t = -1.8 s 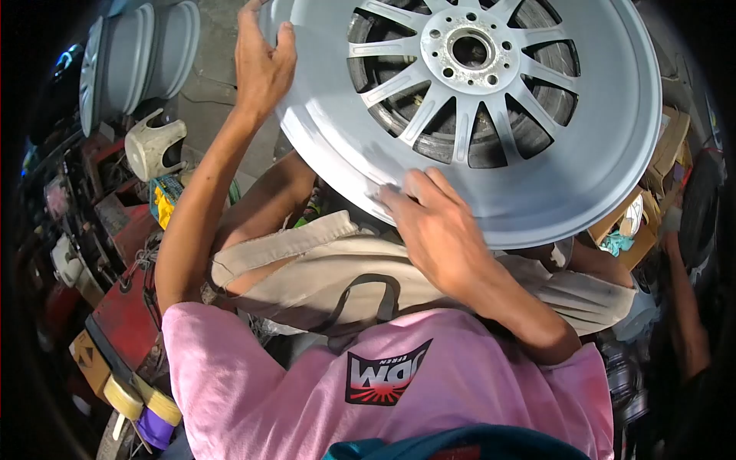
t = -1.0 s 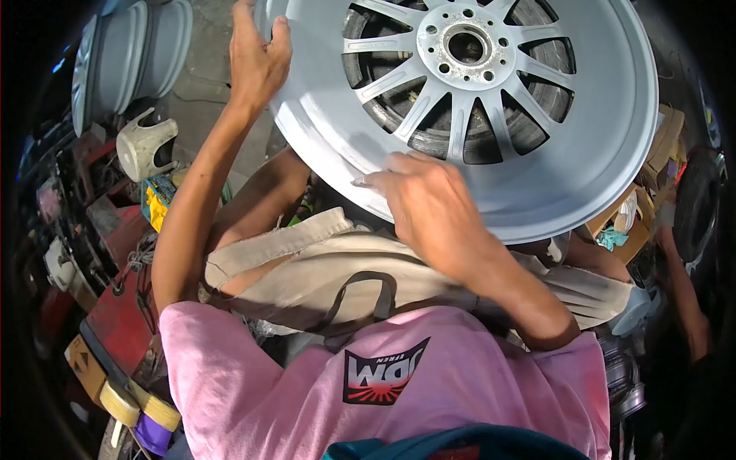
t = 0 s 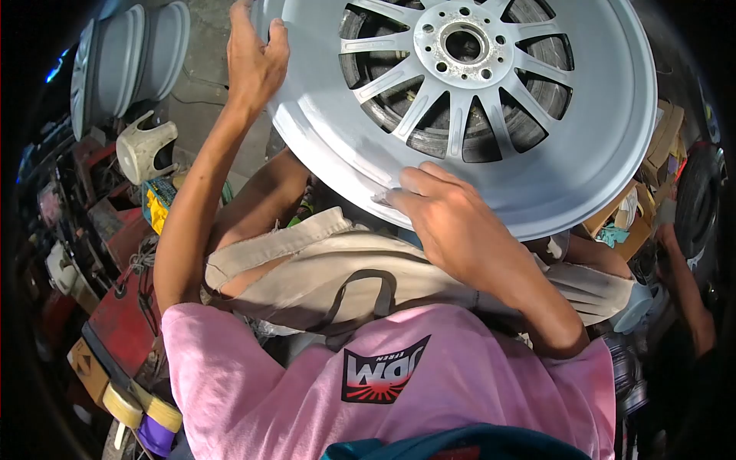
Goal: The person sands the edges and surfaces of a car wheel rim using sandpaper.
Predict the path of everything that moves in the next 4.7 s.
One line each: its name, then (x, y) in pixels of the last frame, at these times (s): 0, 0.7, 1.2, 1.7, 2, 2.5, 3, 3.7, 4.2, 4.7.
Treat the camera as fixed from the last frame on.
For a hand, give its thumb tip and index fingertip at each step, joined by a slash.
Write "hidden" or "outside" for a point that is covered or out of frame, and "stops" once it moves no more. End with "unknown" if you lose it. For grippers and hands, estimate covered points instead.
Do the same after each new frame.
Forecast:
folded piece of sandpaper: (383, 198) (360, 186) (374, 202) (321, 157) (324, 162) (338, 181) (313, 153) (364, 230) (467, 141) (462, 146)
right hand: (413, 209)/(387, 191) (399, 208)/(371, 187) (407, 218)/(381, 192) (375, 199)/(344, 171) (367, 186)/(337, 161) (378, 200)/(347, 174) (357, 178)/(328, 155) (379, 233)/(390, 226) (480, 144)/(470, 126) (464, 155)/(470, 142)

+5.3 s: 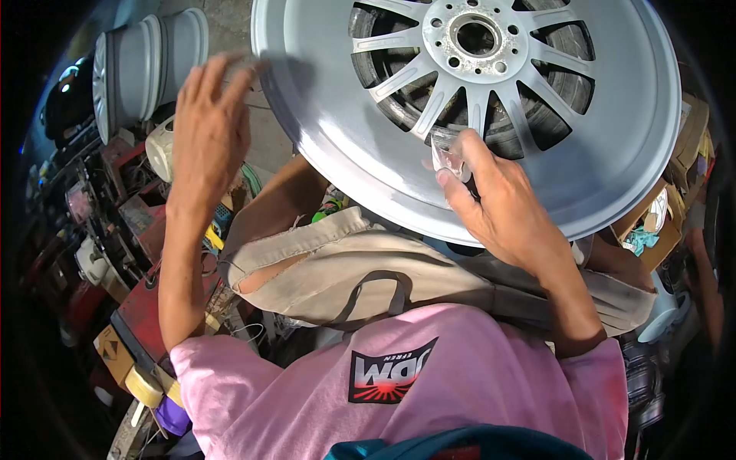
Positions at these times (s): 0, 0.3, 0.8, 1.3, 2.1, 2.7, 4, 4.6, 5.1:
folded piece of sandpaper: (450, 159) (396, 175) (354, 174) (364, 185) (355, 176) (352, 175) (317, 139) (320, 144) (311, 138)
left hand: (239, 105)/(266, 63) (266, 24)/outside (275, 26)/outside unknown
right hand: (443, 182)/(452, 165) (404, 195)/(400, 174) (376, 201)/(371, 176) (385, 213)/(372, 181) (373, 202)/(360, 172) (371, 205)/(362, 175) (330, 161)/(331, 157) stops

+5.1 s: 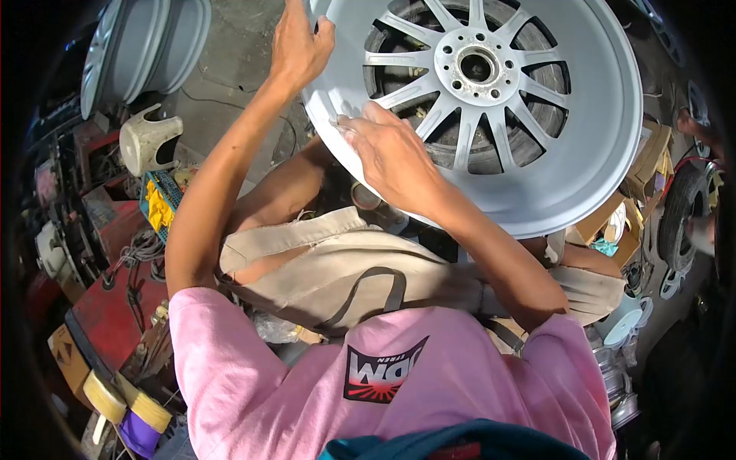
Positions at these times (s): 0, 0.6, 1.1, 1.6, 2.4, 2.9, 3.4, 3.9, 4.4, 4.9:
folded piece of sandpaper: (344, 124) (335, 113) (335, 110) (346, 135) (439, 152) (355, 144) (371, 163) (347, 138) (336, 149) (344, 154)
right hand: (360, 145)/(359, 143) (347, 135)/(339, 130) (346, 131)/(336, 121) (366, 154)/(352, 138) (436, 161)/(423, 156) (372, 169)/(363, 145) (385, 178)/(376, 162) (365, 162)/(357, 148) (363, 177)/(357, 153) (358, 174)/(356, 159)

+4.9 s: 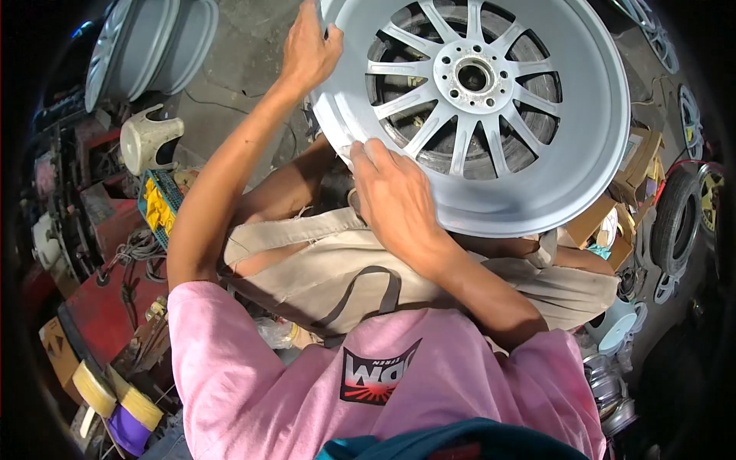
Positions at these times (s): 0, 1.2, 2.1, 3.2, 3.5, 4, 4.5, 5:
folded piece of sandpaper: (348, 152) (556, 155) (547, 160) (543, 160) (539, 161) (448, 168) (397, 163) (404, 171)
left hand: (329, 27)/outside (319, 54)/(341, 22) (353, 181)/(390, 151) (385, 214)/(413, 169) (412, 226)/(431, 186) (379, 203)/(398, 169) (353, 176)/(366, 138) (358, 181)/(369, 150)
right hand: (362, 171)/(360, 156) (547, 162)/(549, 151) (543, 164)/(553, 155) (536, 166)/(550, 152) (537, 163)/(544, 149) (454, 176)/(450, 166) (418, 184)/(410, 180) (420, 177)/(411, 175)

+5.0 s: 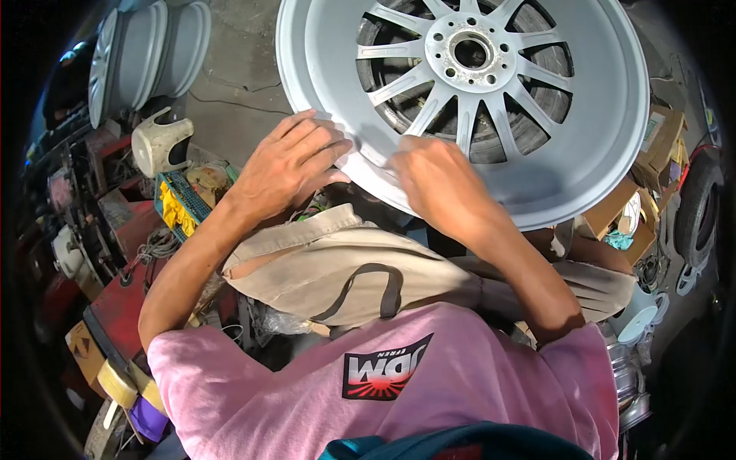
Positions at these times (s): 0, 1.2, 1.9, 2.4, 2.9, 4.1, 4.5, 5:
folded piece of sandpaper: (391, 164) (379, 159) (466, 172) (470, 158) (471, 160) (356, 134) (346, 125) (342, 119)
left hand: (341, 179)/(349, 146) (341, 194)/(341, 142) (412, 238)/(378, 175) (418, 239)/(404, 178) (328, 167)/(338, 119) outside/(297, 2) stops
right hand: (407, 170)/(399, 167) (395, 173)/(385, 159) (459, 179)/(465, 165) (467, 161)/(474, 148) (470, 169)/(468, 151) (364, 141)/(358, 127) (356, 139)/(352, 125) (352, 129)/(342, 115)

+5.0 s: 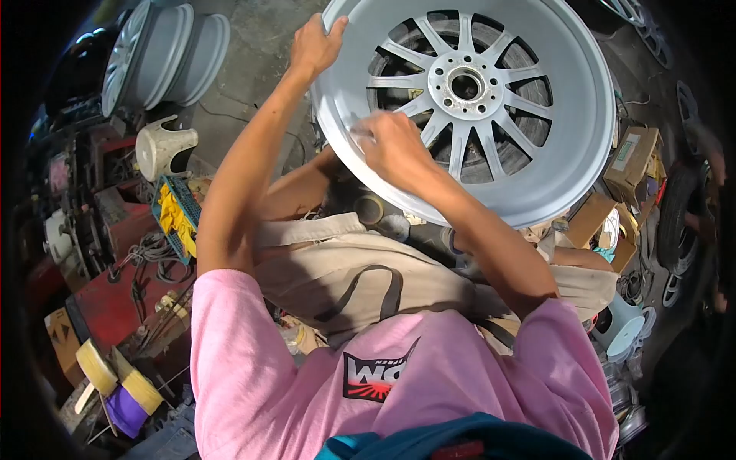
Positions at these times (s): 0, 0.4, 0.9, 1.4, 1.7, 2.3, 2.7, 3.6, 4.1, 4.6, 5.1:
folded piece of sandpaper: (360, 131) (363, 137) (364, 138) (352, 119) (352, 119) (420, 129) (393, 165) (393, 175) (399, 186) (375, 189) (397, 186)
right hand: (369, 140)/(360, 129) (363, 144)/(363, 134) (369, 146)/(364, 135) (360, 138)/(357, 126) (357, 134)/(359, 123) (412, 136)/(409, 126) (394, 165)/(370, 153) (415, 189)/(403, 185) (419, 192)/(414, 191) (401, 202)/(396, 194) (414, 201)/(406, 194)

